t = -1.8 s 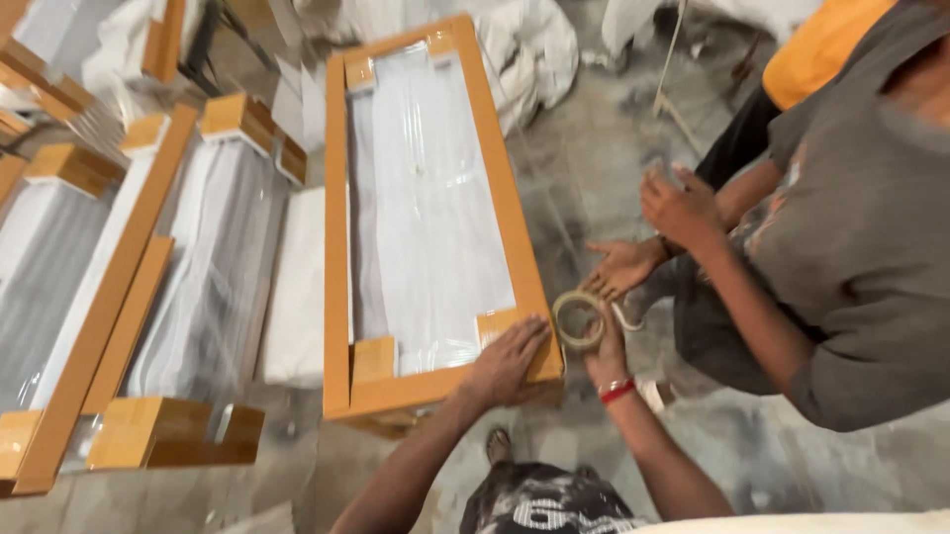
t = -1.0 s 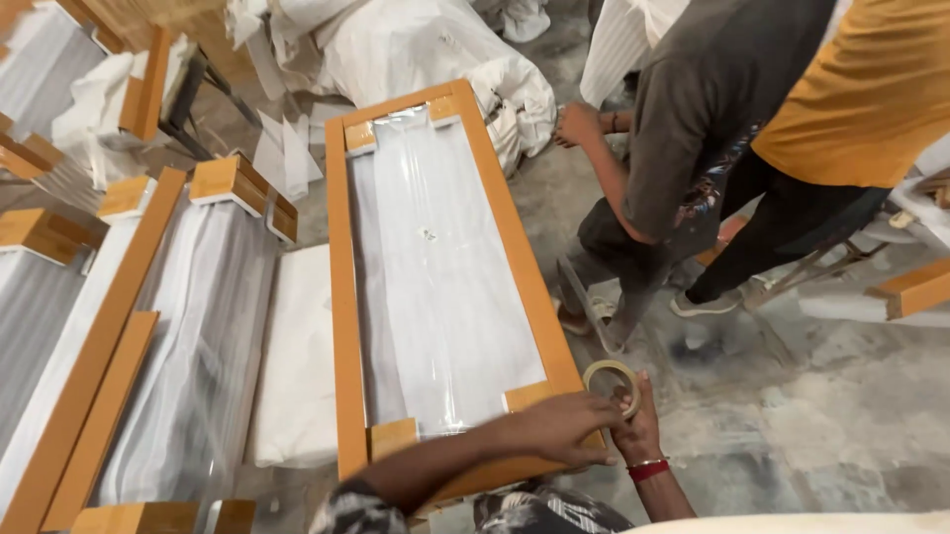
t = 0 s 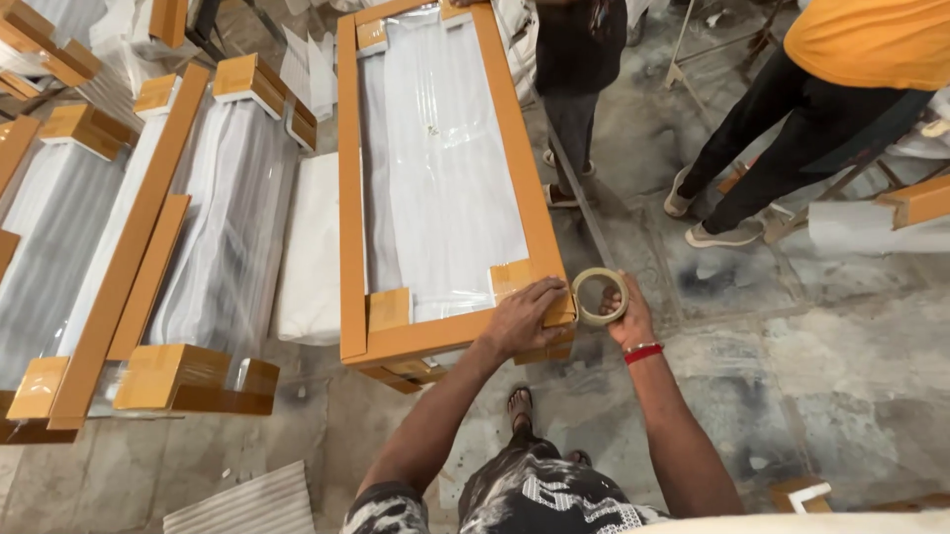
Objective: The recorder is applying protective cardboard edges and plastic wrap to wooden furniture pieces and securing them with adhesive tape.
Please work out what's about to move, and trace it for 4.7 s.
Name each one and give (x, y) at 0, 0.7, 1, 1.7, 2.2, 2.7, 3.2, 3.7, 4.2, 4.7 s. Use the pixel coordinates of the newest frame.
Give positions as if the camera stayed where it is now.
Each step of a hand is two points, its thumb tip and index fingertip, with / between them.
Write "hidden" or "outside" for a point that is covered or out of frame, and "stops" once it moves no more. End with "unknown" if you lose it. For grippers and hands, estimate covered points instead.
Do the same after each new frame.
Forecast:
roll of clear adhesive tape: (598, 295) (590, 389) (529, 398) (499, 399) (492, 427) (504, 378) (423, 334) (383, 322) (339, 324) (352, 324)
left hand: (567, 329)/(565, 288) (561, 330)/(561, 289) (564, 332)/(565, 292) (543, 367)/(545, 363) (563, 366)/(561, 359) (509, 381)/(497, 364) (287, 355)/(296, 367) (266, 362)/(276, 368) (341, 365)/(349, 369) (369, 371)/(378, 362)
right hand: (623, 269)/(621, 282) (621, 362)/(617, 368) (558, 370)/(555, 374) (534, 377)/(517, 373) (493, 425)/(478, 418) (502, 410)/(499, 342) (423, 344)/(410, 326) (387, 322)/(373, 313) (336, 322)/(325, 315) (350, 319)/(336, 311)

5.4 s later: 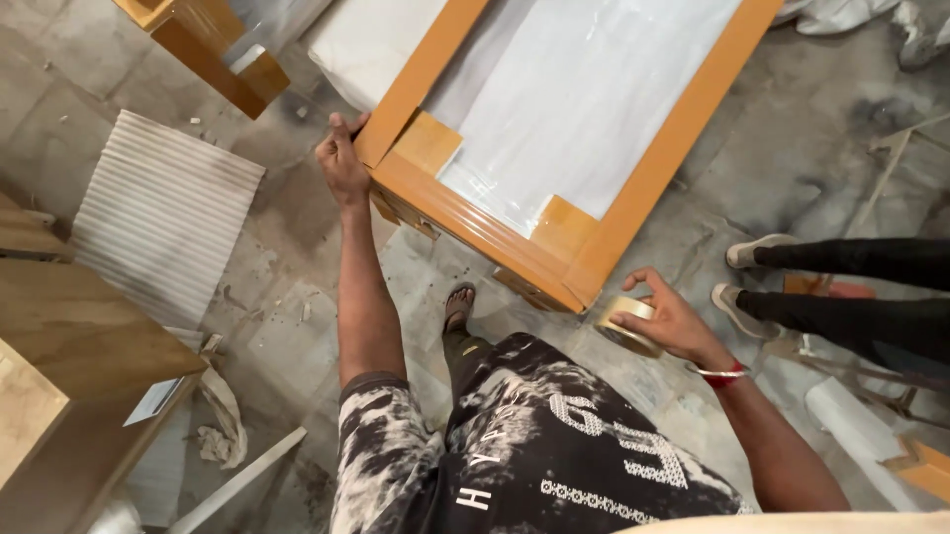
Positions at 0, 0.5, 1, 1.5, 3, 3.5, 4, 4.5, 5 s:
roll of clear adhesive tape: (629, 325) (614, 322) (574, 342) (554, 344) (925, 86) outside outside outside outside
left hand: (335, 118)/(365, 118) (626, 367)/(602, 303) (551, 368)/(574, 326) (565, 327)/(561, 324) (942, 63)/(931, 59) outside outside outside outside
right hand: (617, 317)/(626, 288) (596, 327)/(604, 306) (570, 335)/(567, 323) (552, 330)/(551, 313) (938, 77)/outside outside outside outside outside

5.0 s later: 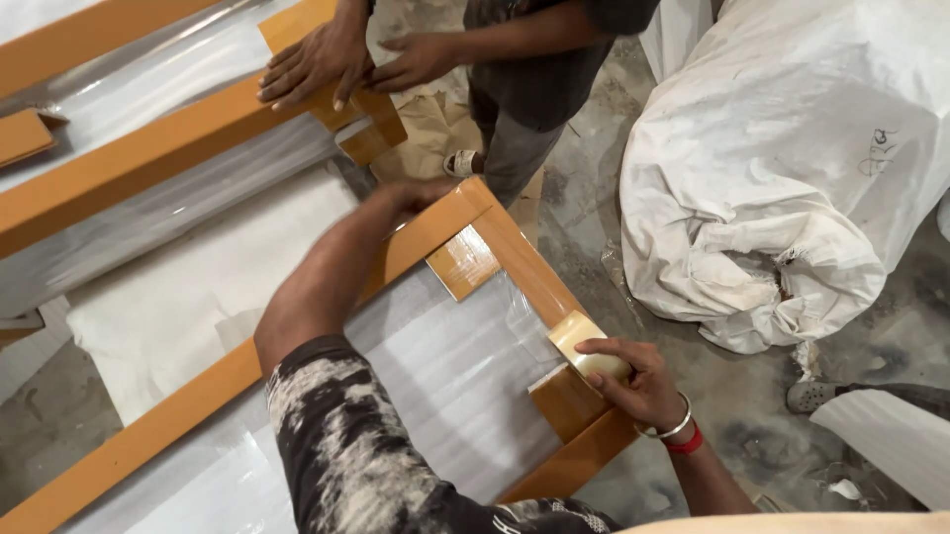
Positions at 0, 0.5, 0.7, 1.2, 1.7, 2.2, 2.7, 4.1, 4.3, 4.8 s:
roll of clear adhesive tape: (589, 350) (593, 350) (580, 358) (619, 462) (590, 462) (606, 467) (571, 440) (549, 531) outside outside
left hand: (467, 178)/(449, 167) (516, 160)/(484, 173) (501, 188)/(470, 159) (463, 138)/(436, 158) (530, 255)/(494, 203) (609, 478)/(609, 442) (569, 416)/(565, 409) outside/(529, 527) outside outside
right hand: (592, 375)/(583, 347) (590, 369)/(586, 344) (576, 375)/(571, 349) (609, 465)/(602, 451) (571, 445)/(565, 441) (597, 475)/(604, 426) (566, 430)/(568, 425) outside/(595, 492) outside outside

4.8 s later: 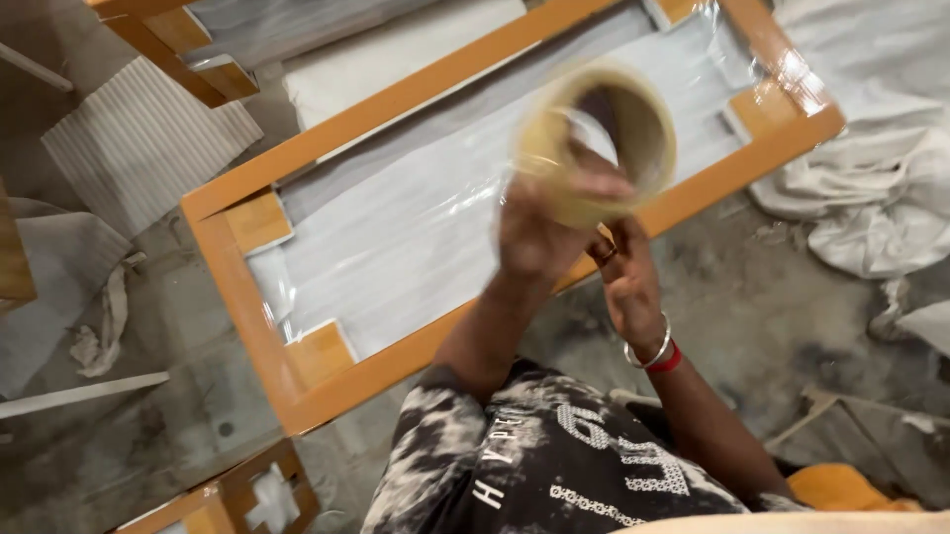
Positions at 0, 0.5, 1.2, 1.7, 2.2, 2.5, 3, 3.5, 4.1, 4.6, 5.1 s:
roll of clear adhesive tape: (597, 144) (157, 208) outside outside (128, 229) (152, 225) (100, 118) (96, 78) (100, 78) outside outside
left hand: (517, 181)/(572, 132) (104, 271)/(77, 231) outside outside (117, 237)/(137, 223) (173, 196)/(191, 188) (161, 35)/(167, 28) (180, 48)/(204, 32) (191, 77)/(206, 42) outside outside
right hand: (623, 295)/(627, 205) (391, 456)/(402, 383) (237, 489)/(221, 423) (85, 316)/(83, 253) (113, 259)/(171, 211) (165, 246)/(220, 224) (185, 162)/(222, 147) (216, 57)/(271, 82) (239, 52)/(288, 67) (282, 42)/(329, 69) outside

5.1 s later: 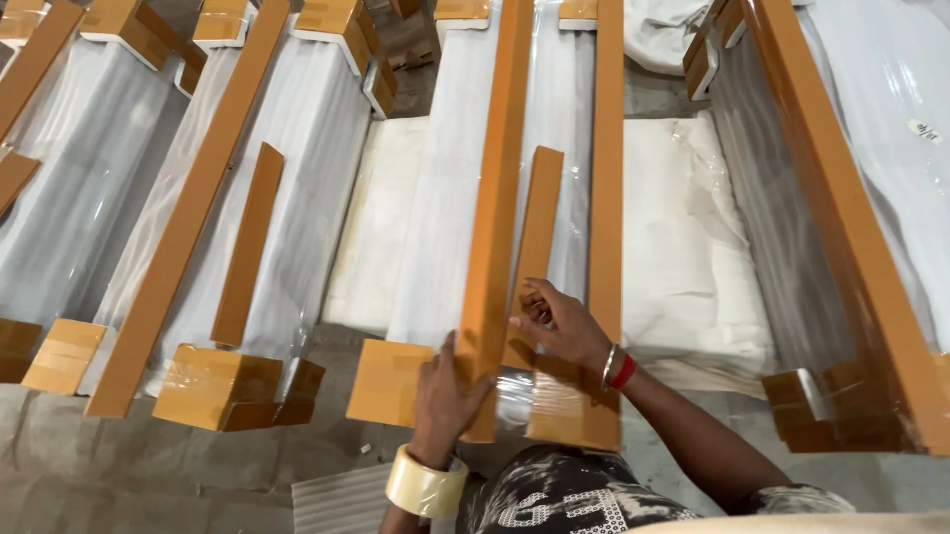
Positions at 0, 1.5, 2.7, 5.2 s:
roll of clear adhesive tape: (426, 482) (383, 471) (425, 190) (474, 127)
long cardboard edge protector: (496, 200) (506, 295) (521, 217) (557, 270)
left hand: (496, 377)/(447, 334) (477, 440)/(469, 397) (478, 123)/(478, 119) (486, 73)/(495, 66)
right hand: (515, 323)/(526, 280) (474, 308)/(505, 252) (465, 294)/(501, 245) (539, 445)/(548, 414)

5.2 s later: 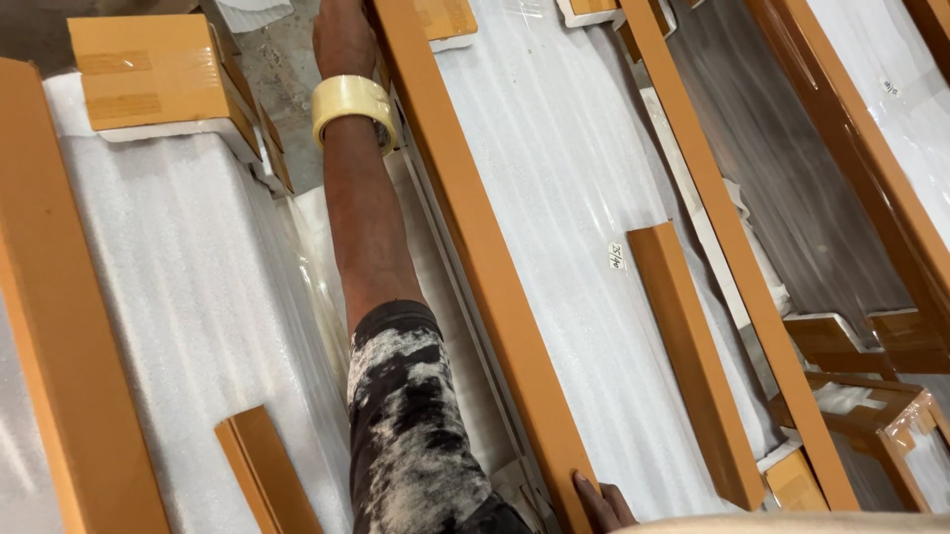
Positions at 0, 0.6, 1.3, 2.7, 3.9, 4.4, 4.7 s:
roll of clear adhesive tape: (355, 111) (329, 220) outside outside outside outside outside
long cardboard edge protector: (482, 260) (429, 224) (429, 224) (429, 224) (429, 224) (592, 479) (606, 489)
short cardboard edge protector: (693, 363) (693, 363) (692, 289) hidden outside outside outside
left hand: (356, 14)/outside (361, 106)/(353, 69) (492, 512)/(481, 474) outside outside (612, 514)/(575, 473) (626, 531)/(584, 487)
right hand: (577, 510)/(577, 474) (550, 494)/(584, 440) (677, 359)/(713, 322) unknown

